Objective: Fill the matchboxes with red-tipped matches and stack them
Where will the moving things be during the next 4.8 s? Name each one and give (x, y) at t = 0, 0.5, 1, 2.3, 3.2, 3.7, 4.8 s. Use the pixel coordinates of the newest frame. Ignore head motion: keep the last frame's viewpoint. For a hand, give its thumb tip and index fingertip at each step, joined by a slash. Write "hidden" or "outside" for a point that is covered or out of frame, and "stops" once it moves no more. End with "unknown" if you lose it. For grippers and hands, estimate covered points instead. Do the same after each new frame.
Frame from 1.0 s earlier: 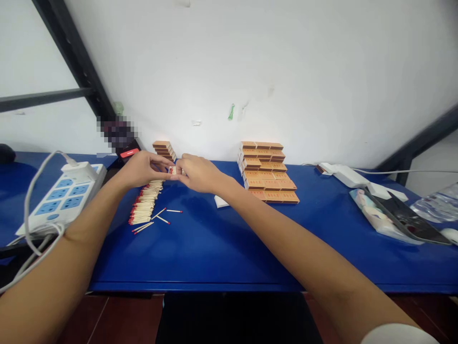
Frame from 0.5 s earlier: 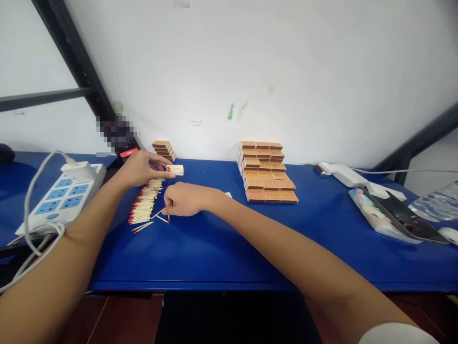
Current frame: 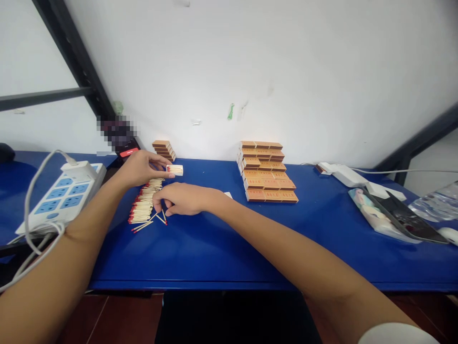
few red-tipped matches: (162, 220) (160, 229) (163, 228) (169, 215) (178, 172) hidden hidden
few red-tipped matches: (156, 214) (156, 214) (156, 214) (156, 214) (156, 214) (153, 217) (143, 226)
right hand: (169, 214)/(163, 216) (166, 219)/(155, 228) (166, 225)/(169, 224) (172, 217)/(172, 209) (175, 171)/(179, 174) (159, 216)/(167, 217) (144, 227)/(147, 228)

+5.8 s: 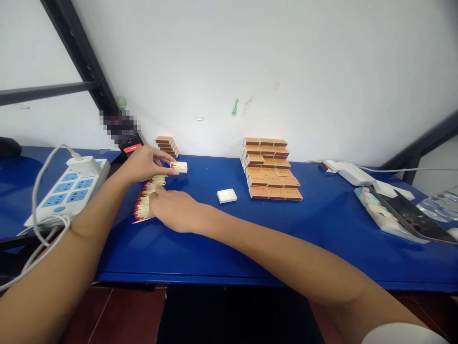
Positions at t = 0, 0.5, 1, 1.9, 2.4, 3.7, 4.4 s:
white matchbox tray: (179, 166) (181, 170) (183, 170) (187, 176) (187, 176) (182, 170) (184, 173)
few red-tipped matches: (163, 191) (181, 167) (183, 168) hidden hidden hidden hidden
few red-tipped matches: (142, 220) (142, 220) (142, 220) (142, 220) (142, 220) (140, 224) (183, 170)
left hand: (179, 174)/(174, 165) (184, 176)/(177, 167) (186, 178)/(180, 167) (188, 182)/(185, 171) (188, 183)/(186, 172) (184, 178)/(178, 170) (186, 180)/(182, 169)
right hand: (162, 211)/(157, 213) (191, 169)/(190, 168) (188, 163)/(192, 165) (182, 169)/(183, 171) (186, 171)/(190, 173) (143, 223)/(155, 222) (188, 168)/(191, 169)

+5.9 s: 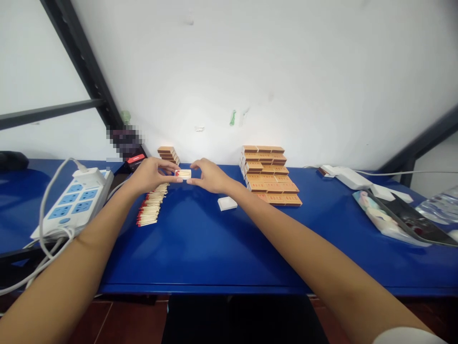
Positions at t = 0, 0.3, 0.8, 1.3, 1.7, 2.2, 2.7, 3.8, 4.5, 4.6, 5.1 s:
white matchbox tray: (183, 175) (191, 172) (228, 185) (239, 184) (235, 187) (233, 192) (236, 189) hidden hidden hidden hidden
orange matchbox sleeve: (166, 149) (166, 149) (169, 146) (197, 184) (216, 180) (222, 187) (223, 185) (234, 186) (270, 162) stops
left hand: (187, 181)/(181, 173) (179, 158)/(173, 153) (172, 146)/(156, 151) (203, 191)/(192, 186) (216, 191)/(210, 179) (223, 199)/(217, 185) (222, 198)/(218, 182) (239, 203)/(230, 181) (237, 179)/(231, 179) (242, 173)/(233, 176) (252, 167)/(241, 172)
right hand: (188, 181)/(189, 170) (194, 179)/(199, 173) (232, 195)/(236, 186) (242, 193)/(246, 184) (237, 199)/(244, 190) (237, 202)/(241, 194) (239, 200)/(239, 188) (234, 198)/(225, 176) (271, 166)/(270, 165) (271, 167)/(272, 169) (267, 167)/(268, 162)

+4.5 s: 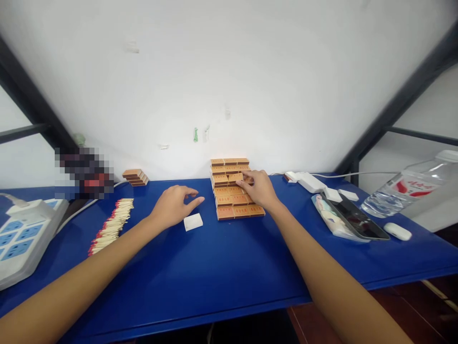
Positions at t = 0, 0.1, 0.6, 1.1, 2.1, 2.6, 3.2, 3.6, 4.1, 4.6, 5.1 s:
white matchbox tray: (193, 222) (193, 222) (193, 222) (193, 222) (186, 214) (112, 169) (121, 174) (121, 175) (124, 177) (152, 195) (152, 198)
bunch of red-tipped matches: hidden hidden hidden hidden hidden (122, 205) (122, 205) (121, 209) (122, 209) (144, 185) (149, 194)
left hand: (203, 198)/(199, 197) (209, 191)/(202, 193) (219, 183)/(210, 188) (134, 191)/(125, 192) (183, 228)/(185, 211) (115, 177)/(107, 177) (120, 182)/(111, 182) (121, 183)/(112, 185) (123, 184)/(114, 186) (152, 204)/(147, 200) (153, 205)/(150, 199)
right hand: (237, 181)/(237, 179) (237, 182)/(239, 183) (235, 181)/(236, 176) (233, 182)/(230, 184) (190, 222)/(186, 208) (137, 194)/(139, 197) (120, 207)/(126, 198) (126, 205)/(125, 203) (131, 202)/(128, 205) (147, 185)/(153, 193) (151, 193)/(155, 198)

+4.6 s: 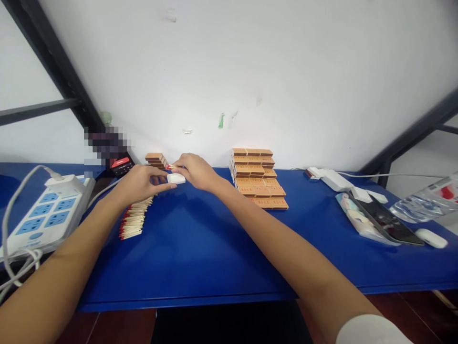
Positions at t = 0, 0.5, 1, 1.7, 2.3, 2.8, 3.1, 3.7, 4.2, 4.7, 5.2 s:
white matchbox tray: (176, 178) (176, 180) (174, 180) (149, 161) (152, 164) (162, 177) (170, 180) (168, 178) (168, 176) (161, 171) (155, 167)
bunch of red-tipped matches: (171, 167) (174, 177) (172, 178) (149, 160) (151, 163) hidden hidden hidden hidden hidden hidden
bunch of red-tipped matches: hidden hidden hidden (150, 191) (151, 191) (162, 174) (168, 179) (167, 177) (166, 175) hidden hidden
left hand: (176, 186)/(169, 183) (177, 187)/(171, 182) (175, 188)/(169, 181) (150, 168)/(140, 167) (153, 168)/(141, 167) (164, 184)/(156, 181) (170, 188)/(166, 183) (168, 186)/(164, 180) (167, 184)/(163, 178) (162, 178)/(155, 173) (155, 173)/(147, 172)
right hand: (172, 168)/(176, 176) (175, 176)/(177, 181) (175, 177)/(174, 181) (154, 189)/(157, 188) (156, 189)/(152, 183) (168, 179)/(169, 181) (171, 179)/(170, 179) (174, 176)/(173, 179) (173, 175)/(172, 179) (171, 170)/(165, 174) (162, 193)/(163, 193)

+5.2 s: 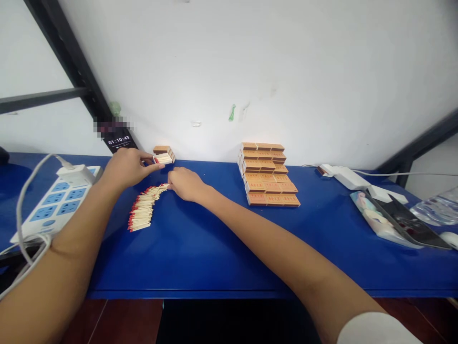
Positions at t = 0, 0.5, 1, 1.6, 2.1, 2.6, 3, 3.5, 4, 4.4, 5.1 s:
white matchbox tray: (162, 160) (164, 162) (177, 173) (178, 174) (176, 170) (177, 169) (177, 168) (178, 169) (179, 170) (180, 174) (180, 177)
left hand: (163, 165)/(155, 164) (164, 168)/(156, 164) (178, 180)/(172, 176) (178, 181)/(174, 176) (177, 176)/(174, 172) (179, 175)/(174, 170) (179, 175)/(175, 169) (178, 176)/(174, 170) (179, 178)/(176, 170) (179, 181)/(176, 174) (179, 183)/(179, 181)
right hand: (169, 186)/(170, 186) (180, 183)/(175, 180) (182, 170)/(182, 168) (183, 170)/(180, 173) (181, 165)/(181, 168) (181, 163)/(184, 165) (180, 164)/(181, 166) (183, 161)/(183, 163) (179, 167)/(184, 167) (179, 173)/(184, 171) (179, 173)/(171, 177)

